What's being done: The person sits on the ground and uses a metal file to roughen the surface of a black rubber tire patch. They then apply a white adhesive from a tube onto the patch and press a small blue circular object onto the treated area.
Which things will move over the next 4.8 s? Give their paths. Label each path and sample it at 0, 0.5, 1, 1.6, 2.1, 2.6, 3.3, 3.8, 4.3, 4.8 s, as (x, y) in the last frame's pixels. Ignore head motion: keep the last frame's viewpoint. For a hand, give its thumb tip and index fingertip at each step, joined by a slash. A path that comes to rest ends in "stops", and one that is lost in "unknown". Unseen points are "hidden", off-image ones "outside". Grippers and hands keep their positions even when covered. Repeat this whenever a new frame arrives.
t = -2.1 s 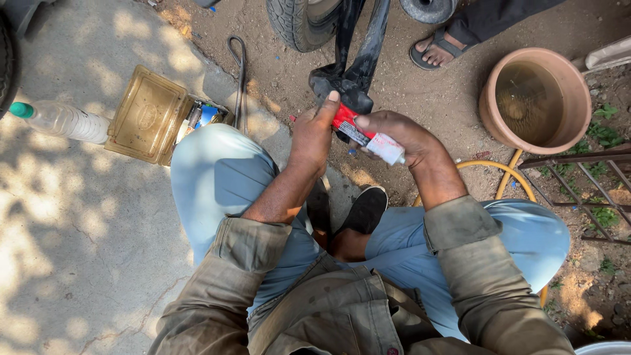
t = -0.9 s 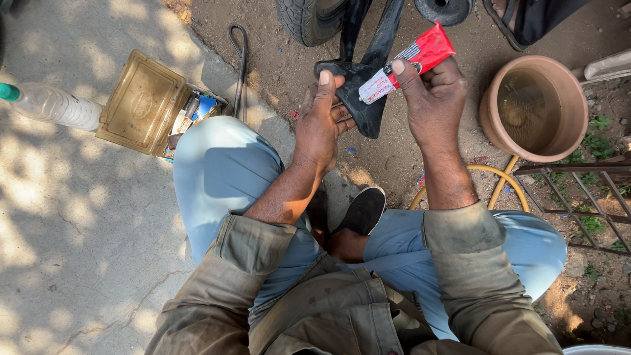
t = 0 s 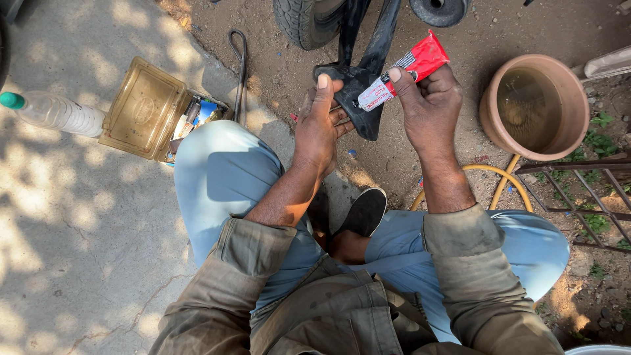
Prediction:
red and white adhesive tube: (403, 72) (402, 64) (393, 107) (333, 119) (351, 121) (352, 128) (360, 133) (360, 130) (471, 67) (454, 97)
small black tube cap: hidden hidden hidden hidden (393, 111) hidden hidden (371, 127) hidden hidden
left hand: (320, 80)/(338, 85) (323, 82)/(340, 85) (387, 138)/(338, 81) (350, 117)/(330, 72) (360, 130)/(342, 72) (365, 134)/(342, 76) (368, 139)/(345, 79) (370, 143)/(339, 80) (314, 93)/(329, 100) (317, 89)/(326, 95)
right hand: (397, 72)/(405, 72) (402, 59)/(408, 63) (418, 104)/(397, 112) (352, 198)/(344, 192) (405, 112)/(399, 99) (367, 127)/(362, 97) (362, 123)/(364, 99) (354, 139)/(366, 115) (457, 116)/(463, 84) (413, 121)/(420, 99)

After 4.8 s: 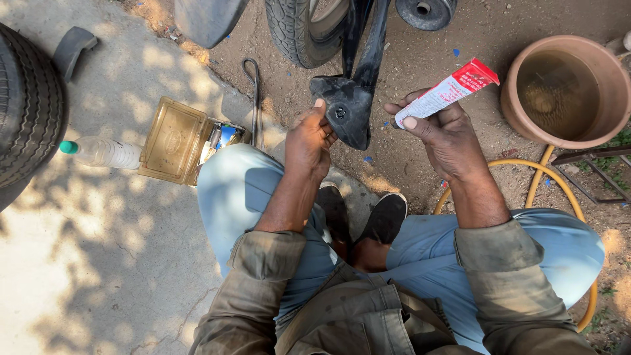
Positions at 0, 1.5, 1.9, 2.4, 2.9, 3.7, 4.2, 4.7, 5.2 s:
red and white adhesive tube: (447, 93) (423, 107) (423, 109) (418, 110) (417, 111) (414, 109) (413, 109) (407, 109) (405, 107)
black rubber inner tube: (347, 101) (368, 86) (366, 85) (366, 84) (366, 85) (364, 85) (361, 84) stops
left hand: (319, 101)/(329, 106) (363, 110)/(372, 98) (364, 111)/(373, 101) (363, 111)/(371, 100) (363, 112)/(372, 101) (360, 115)/(370, 100) (357, 111)/(367, 98) (356, 110)/(365, 97) (358, 112)/(368, 106)
right hand: (409, 121)/(414, 99) (400, 115)/(404, 95) (399, 116)/(403, 97) (397, 117)/(401, 99) (397, 116)/(401, 97) (394, 117)/(398, 97) (395, 117)/(397, 98) (390, 114)/(393, 96) (389, 112)/(393, 94)

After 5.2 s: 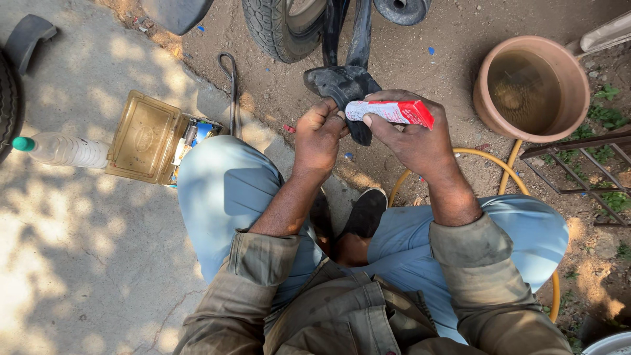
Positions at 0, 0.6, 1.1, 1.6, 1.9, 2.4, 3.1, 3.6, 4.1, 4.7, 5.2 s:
red and white adhesive tube: (389, 111) (400, 106) (393, 113) (398, 109) (395, 116) (392, 113) (343, 85) (361, 96) (383, 106) (289, 112) (162, 104)
black rubber inner tube: (342, 86) (340, 91) (340, 89) (343, 90) (341, 91) (340, 90) (328, 73) (333, 82) (328, 98) (332, 102) (352, 93)
left hand: (342, 115)/(352, 109) (338, 116)/(347, 105) (338, 116)/(348, 108) (337, 117)/(347, 105) (335, 116)/(346, 104) (334, 116)/(343, 104) (329, 94)/(328, 86) (327, 104)/(327, 92) (315, 118)/(328, 108) (308, 104)/(322, 112) (185, 97)/(190, 92)
right hand: (373, 116)/(377, 98) (374, 117)/(378, 98) (373, 120)/(376, 100) (380, 119)/(384, 100) (377, 123)/(380, 104) (374, 119)/(377, 102) (323, 103)/(327, 94) (320, 104)/(324, 88) (367, 116)/(373, 111) (371, 82)/(370, 77) (384, 72)/(367, 75)

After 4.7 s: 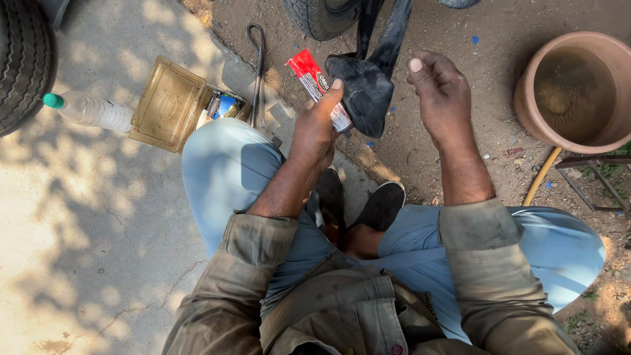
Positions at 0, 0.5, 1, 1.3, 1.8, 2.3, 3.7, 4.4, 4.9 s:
red and white adhesive tube: (317, 89) (187, 66) (198, 128) (208, 129) (220, 140) (220, 140) hidden hidden hidden
black rubber inner tube: (364, 84) (386, 76) (376, 54) (321, 40) (255, 58) (248, 57) (333, 48) (373, 71) (373, 69)
small round blue and black patch: hidden hidden hidden hidden hidden hidden (284, 67) (383, 117) (392, 113)
left hand: (339, 83)/(351, 93) (211, 60)/(216, 56) (207, 144)/(200, 143) (211, 146)/(203, 139) (218, 150)/(213, 141) (215, 152)/(220, 149) (264, 64)/(272, 63) (374, 113)/(375, 116) (377, 121)/(380, 120)
right hand: (409, 66)/(407, 61) (425, 56)/(405, 59) (421, 45)/(396, 39) (355, 36)/(338, 38) (271, 44)/(258, 45) (266, 34)/(253, 44) (369, 37)/(353, 41) (393, 109)/(387, 104) (403, 114)/(395, 96)

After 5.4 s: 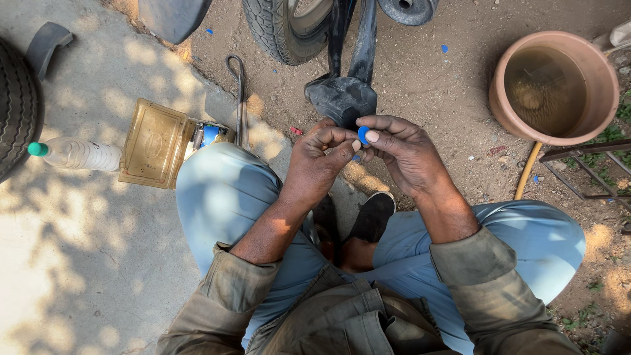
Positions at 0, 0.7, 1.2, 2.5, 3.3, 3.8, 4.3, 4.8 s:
small round blue and black patch: (364, 135) (366, 133) (363, 129) (362, 139) (351, 138) (355, 133) (355, 133) (363, 138)
left hand: (356, 146)/(359, 144) (351, 144)/(354, 140) (347, 139)/(350, 141) (355, 149)/(356, 150) (351, 148)/(348, 146) (344, 143)/(342, 141) (344, 147)/(343, 142) (352, 149)/(350, 144)
right hand: (372, 134)/(362, 123) (375, 132)/(367, 120) (381, 131)/(375, 126) (371, 141)/(363, 127) (364, 143)/(357, 139) (427, 143)/(418, 142) (439, 97)/(429, 95) (375, 139)/(368, 127)

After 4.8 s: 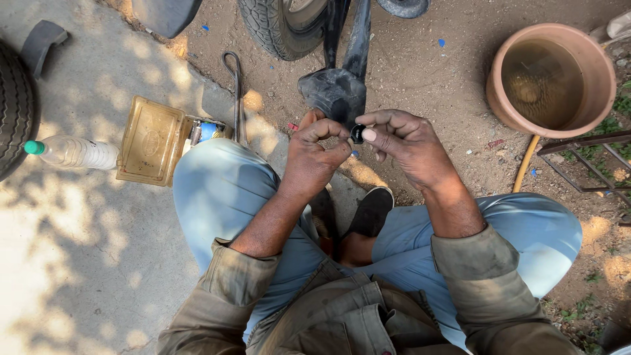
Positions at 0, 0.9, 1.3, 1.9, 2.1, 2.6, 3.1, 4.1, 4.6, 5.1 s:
black rubber inner tube: (334, 91) (337, 95) (336, 95) (331, 95) (331, 96) (331, 94) (329, 93) hidden hidden (361, 124)
small round blue and black patch: (358, 133) (364, 141) (362, 141) (352, 139) (357, 140) (358, 142) (360, 137) hidden hidden (413, 131)
right hand: (370, 134)/(363, 122) (373, 142)/(370, 123) (371, 138)/(368, 125) (362, 142)/(358, 135) (367, 137)/(362, 135) (365, 137)/(358, 128) (370, 133)/(366, 128) unknown

